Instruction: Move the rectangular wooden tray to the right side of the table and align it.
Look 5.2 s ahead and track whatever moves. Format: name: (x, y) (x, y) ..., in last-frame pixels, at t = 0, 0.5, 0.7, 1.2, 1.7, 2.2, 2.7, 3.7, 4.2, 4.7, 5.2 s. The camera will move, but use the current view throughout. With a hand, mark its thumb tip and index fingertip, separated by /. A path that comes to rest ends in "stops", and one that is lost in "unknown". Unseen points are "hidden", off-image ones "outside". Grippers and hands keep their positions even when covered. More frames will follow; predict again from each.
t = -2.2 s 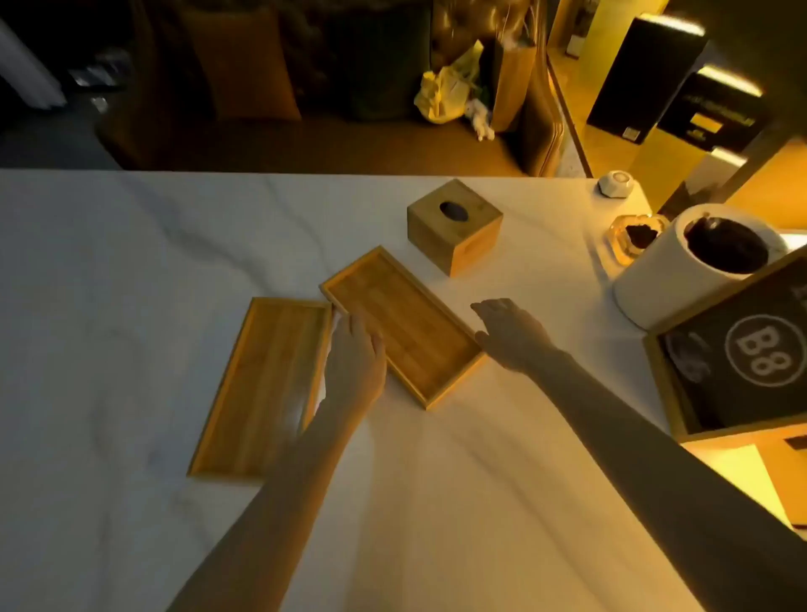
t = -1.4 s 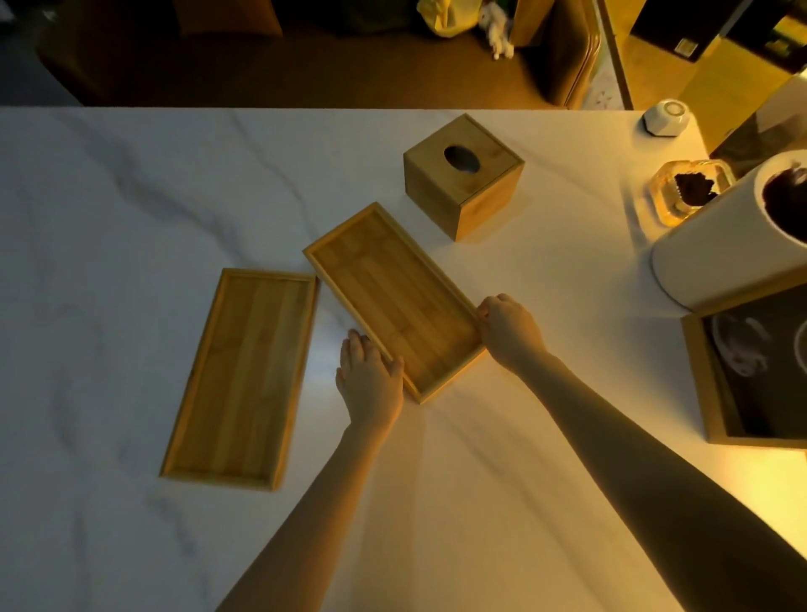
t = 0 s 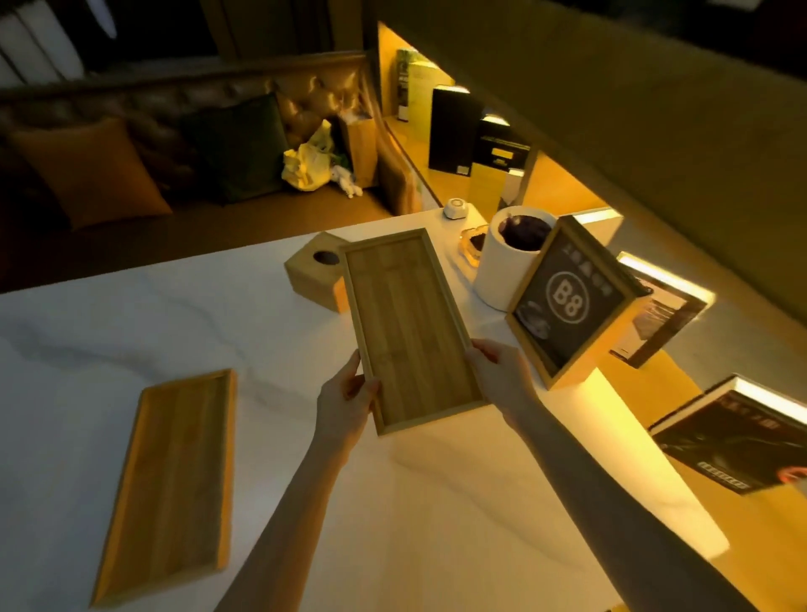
rectangular wooden tray: (410, 328) (468, 335) (468, 339) (462, 339) (459, 342) (459, 346) (463, 344) (467, 333) stops
left hand: (382, 366)/(378, 342) (448, 368)/(432, 350) (451, 368)/(434, 352) (445, 366)/(432, 354) (444, 371)/(442, 386) (446, 374)/(436, 383) (465, 428)/(443, 391) (473, 403)/(449, 373) (472, 403)/(449, 374) (472, 402)/(449, 371) (463, 385)/(449, 378)
right hand: (468, 341)/(457, 338) (527, 343)/(516, 343) (523, 351)/(512, 349) (513, 349)/(504, 350) (513, 361)/(507, 354) (513, 373)/(508, 362) (508, 420)/(516, 400) (515, 402)/(519, 373) (517, 402)/(521, 374) (516, 402)/(520, 375) (503, 390)/(504, 372)

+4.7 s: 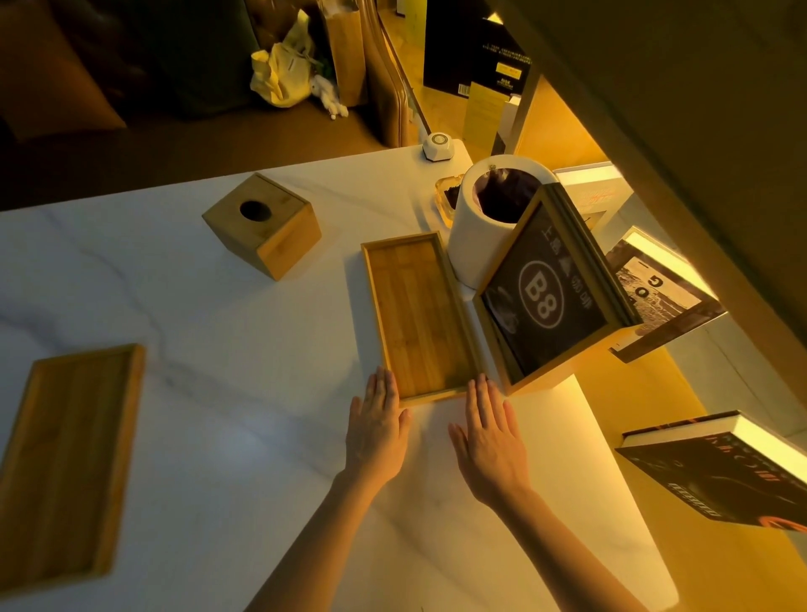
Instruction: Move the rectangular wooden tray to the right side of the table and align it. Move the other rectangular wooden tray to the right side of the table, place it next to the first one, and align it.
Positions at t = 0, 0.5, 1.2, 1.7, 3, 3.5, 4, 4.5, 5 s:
rectangular wooden tray: (63, 462) (63, 462) (63, 462) (73, 462) (268, 382) (311, 371) (315, 345) (317, 335) (320, 330)
left hand: (411, 406)/(389, 365) (396, 391)/(386, 376) (105, 437)/(104, 416) outside (199, 416)/(199, 394) (257, 396)/(249, 378) (263, 373)/(256, 357) (269, 364)/(260, 350) (272, 359)/(262, 345)
right hand: (454, 422)/(472, 379) (444, 400)/(453, 374) (159, 432)/(166, 402) (92, 497)/(138, 455) (295, 427)/(299, 393) (345, 406)/(341, 379) (346, 376)/(343, 361) (353, 364)/(352, 350) (351, 366)/(359, 336)

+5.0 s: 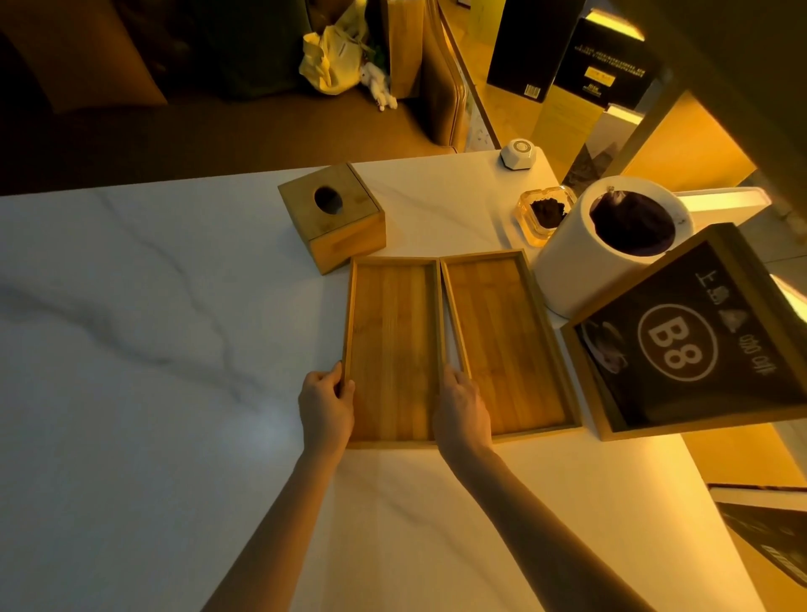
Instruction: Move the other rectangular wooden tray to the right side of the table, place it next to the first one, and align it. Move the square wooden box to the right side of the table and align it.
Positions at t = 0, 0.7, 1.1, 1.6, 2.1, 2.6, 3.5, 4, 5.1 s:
rectangular wooden tray: (395, 350) (395, 352) (400, 354) (409, 355) stops
left hand: (349, 381)/(335, 363) (377, 457)/(348, 418) (366, 451)/(351, 424) (386, 458)/(370, 436) (392, 461)/(375, 436) (386, 471)/(373, 429) (473, 489)/(457, 431) (473, 487)/(457, 429) (338, 240)/(328, 273)
right hand: (434, 395)/(441, 361) (414, 483)/(424, 450) (434, 486)/(448, 453) (454, 482)/(465, 453) (460, 484)/(471, 448) (455, 484)/(462, 433) (471, 479)/(483, 426) (471, 479)/(483, 426) (407, 247)/(410, 254)

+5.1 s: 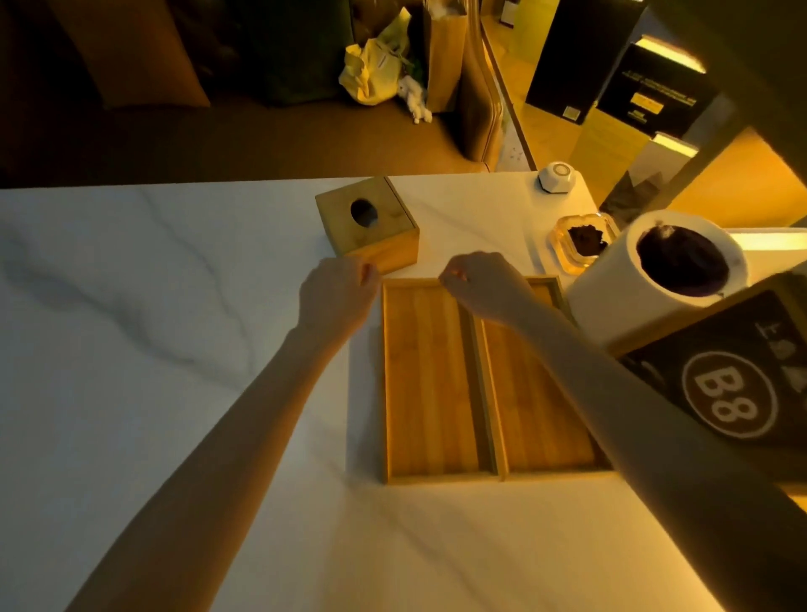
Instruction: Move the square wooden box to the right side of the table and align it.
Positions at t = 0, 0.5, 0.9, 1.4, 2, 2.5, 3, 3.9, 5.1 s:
square wooden tissue box: (367, 226) (368, 227) (368, 228) (378, 203) (513, 406) (592, 602) outside outside outside
left hand: (374, 257)/(361, 289) (334, 207)/(300, 192) (331, 206)/(329, 198) (331, 178)/(318, 169) (471, 387)/(456, 365) (565, 611)/(532, 557) outside/(528, 582) outside outside/(578, 570)
right hand: (443, 268)/(443, 274) (408, 218)/(413, 221) (408, 220)/(403, 235) (439, 187)/(429, 204) (607, 409)/(575, 419) outside/(661, 610) outside outside outside

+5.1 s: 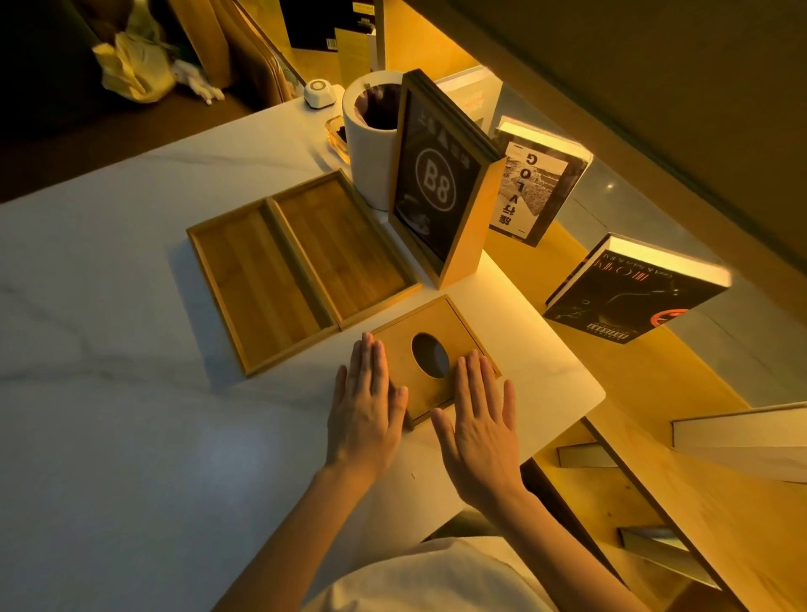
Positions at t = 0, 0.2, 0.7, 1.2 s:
square wooden tissue box: (429, 360) (443, 345) (480, 303) (488, 293)
left hand: (404, 387)/(376, 338) (419, 370)/(392, 322) (456, 322)/(431, 279) (470, 311)/(441, 271)
right hand: (431, 401)/(460, 355) (444, 384)/(473, 341) (482, 339)/(510, 300) (492, 329)/(515, 289)

